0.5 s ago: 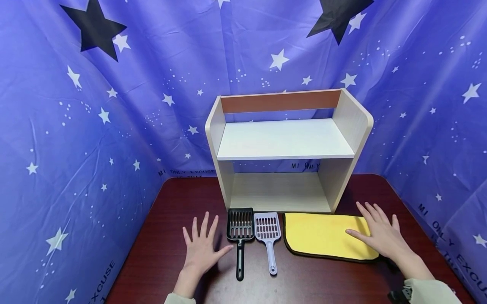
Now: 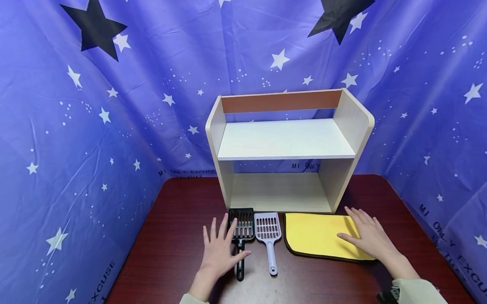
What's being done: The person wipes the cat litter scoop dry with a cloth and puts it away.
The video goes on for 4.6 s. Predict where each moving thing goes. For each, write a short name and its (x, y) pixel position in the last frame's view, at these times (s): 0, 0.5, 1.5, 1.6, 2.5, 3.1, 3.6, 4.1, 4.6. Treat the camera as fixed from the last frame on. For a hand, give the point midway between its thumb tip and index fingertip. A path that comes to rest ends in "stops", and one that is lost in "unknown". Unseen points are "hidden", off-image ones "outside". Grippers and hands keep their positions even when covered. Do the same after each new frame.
lavender litter scoop: (269, 235) (269, 235) (269, 235) (269, 235) (269, 235) (269, 233) (269, 231) (267, 226) (260, 223)
left hand: (246, 236) (267, 244) (275, 254) (275, 254) (276, 259) (276, 261) (273, 258) (266, 252) (259, 249)
right hand: (347, 223) (339, 223) (334, 221) (333, 221) (333, 222) (338, 226) (341, 227) (342, 226) (336, 221)

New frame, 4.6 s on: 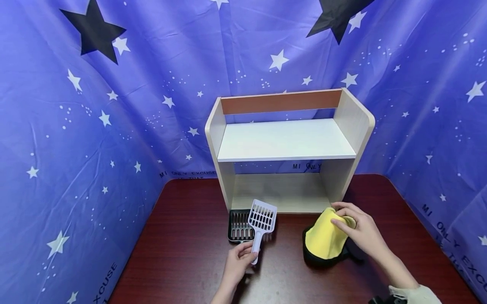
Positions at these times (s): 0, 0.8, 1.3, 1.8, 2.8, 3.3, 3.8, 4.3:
lavender litter scoop: (261, 225) (259, 219) (267, 219) (278, 231) (282, 236) stops
yellow cloth with black trim: (327, 237) (309, 234) (308, 238) (305, 242) (300, 245) (301, 244) (302, 243) (304, 240)
left hand: (260, 250) (254, 245) (253, 242) (258, 247) (268, 253) (273, 253) (273, 254) (269, 254)
right hand: (337, 222) (321, 222) (312, 224) (305, 228) (301, 227) (305, 225) (308, 222) (311, 220)

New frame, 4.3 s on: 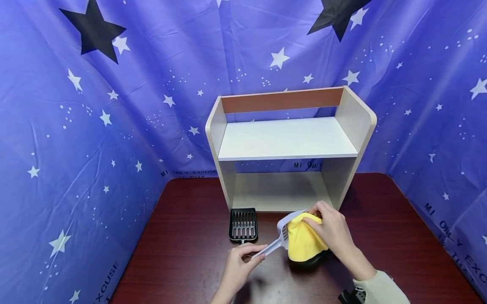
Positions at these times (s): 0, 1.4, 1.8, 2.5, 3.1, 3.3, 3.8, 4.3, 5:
lavender litter scoop: (284, 233) (277, 232) (278, 231) (278, 231) (276, 231) (270, 228) (264, 226) (268, 234) (279, 243)
yellow cloth with black trim: (305, 239) (296, 238) (294, 238) (299, 236) (303, 233) (307, 229) (314, 224) (312, 222) (292, 226)
left hand: (270, 253) (264, 249) (267, 249) (265, 250) (256, 248) (250, 245) (238, 241) (240, 242) (250, 243)
right hand: (312, 219) (300, 222) (298, 221) (306, 218) (313, 217) (320, 213) (329, 207) (319, 209) (296, 224)

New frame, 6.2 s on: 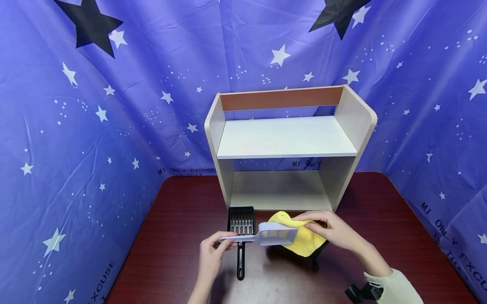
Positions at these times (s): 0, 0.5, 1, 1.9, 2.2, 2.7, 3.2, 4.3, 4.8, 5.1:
lavender litter scoop: (268, 236) (262, 231) (275, 241) (278, 246) (275, 245) (270, 240) (266, 235) (268, 224) (276, 228) (278, 230)
yellow cloth with black trim: (300, 235) (303, 236) (297, 229) (284, 234) (287, 231) (298, 235) (302, 238) (304, 225) (290, 215) (285, 216)
left hand: (237, 237) (231, 235) (243, 242) (248, 243) (245, 241) (239, 239) (236, 236) (239, 227) (248, 226) (250, 225)
right hand: (303, 224) (308, 223) (303, 219) (290, 231) (294, 229) (301, 228) (305, 227) (306, 211) (295, 210) (291, 214)

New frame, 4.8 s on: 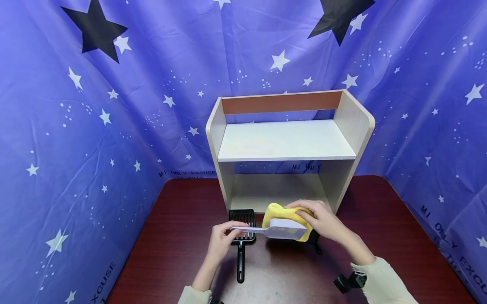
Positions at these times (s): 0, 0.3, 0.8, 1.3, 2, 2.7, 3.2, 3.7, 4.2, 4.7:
lavender litter scoop: (276, 230) (278, 232) (274, 228) (268, 223) (265, 220) (263, 219) (262, 220) (265, 222) (268, 223) (270, 225)
yellow cloth with black trim: (290, 217) (285, 218) (291, 220) (300, 228) (303, 230) (305, 231) (304, 231) (304, 223) (298, 216) (289, 210)
left hand: (248, 228) (250, 227) (246, 225) (241, 223) (237, 219) (236, 220) (235, 222) (239, 223) (241, 225) (242, 225)
right hand: (294, 212) (291, 216) (295, 216) (300, 216) (306, 218) (309, 218) (311, 218) (309, 210) (300, 206) (290, 206)

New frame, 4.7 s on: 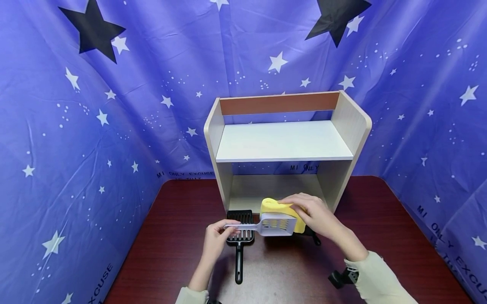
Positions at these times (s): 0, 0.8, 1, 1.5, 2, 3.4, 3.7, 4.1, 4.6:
lavender litter scoop: (268, 225) (268, 228) (268, 228) (265, 225) (262, 222) (259, 214) (260, 211) (262, 208) (264, 206)
yellow cloth with black trim: (287, 210) (274, 214) (276, 215) (289, 220) (295, 224) (299, 226) (296, 226) (294, 225) (296, 220)
left hand: (240, 226) (241, 226) (240, 226) (237, 225) (235, 223) (232, 220) (233, 218) (236, 219) (241, 222)
right hand: (288, 206) (284, 216) (284, 217) (291, 217) (300, 217) (310, 214) (308, 213) (304, 210) (306, 206)

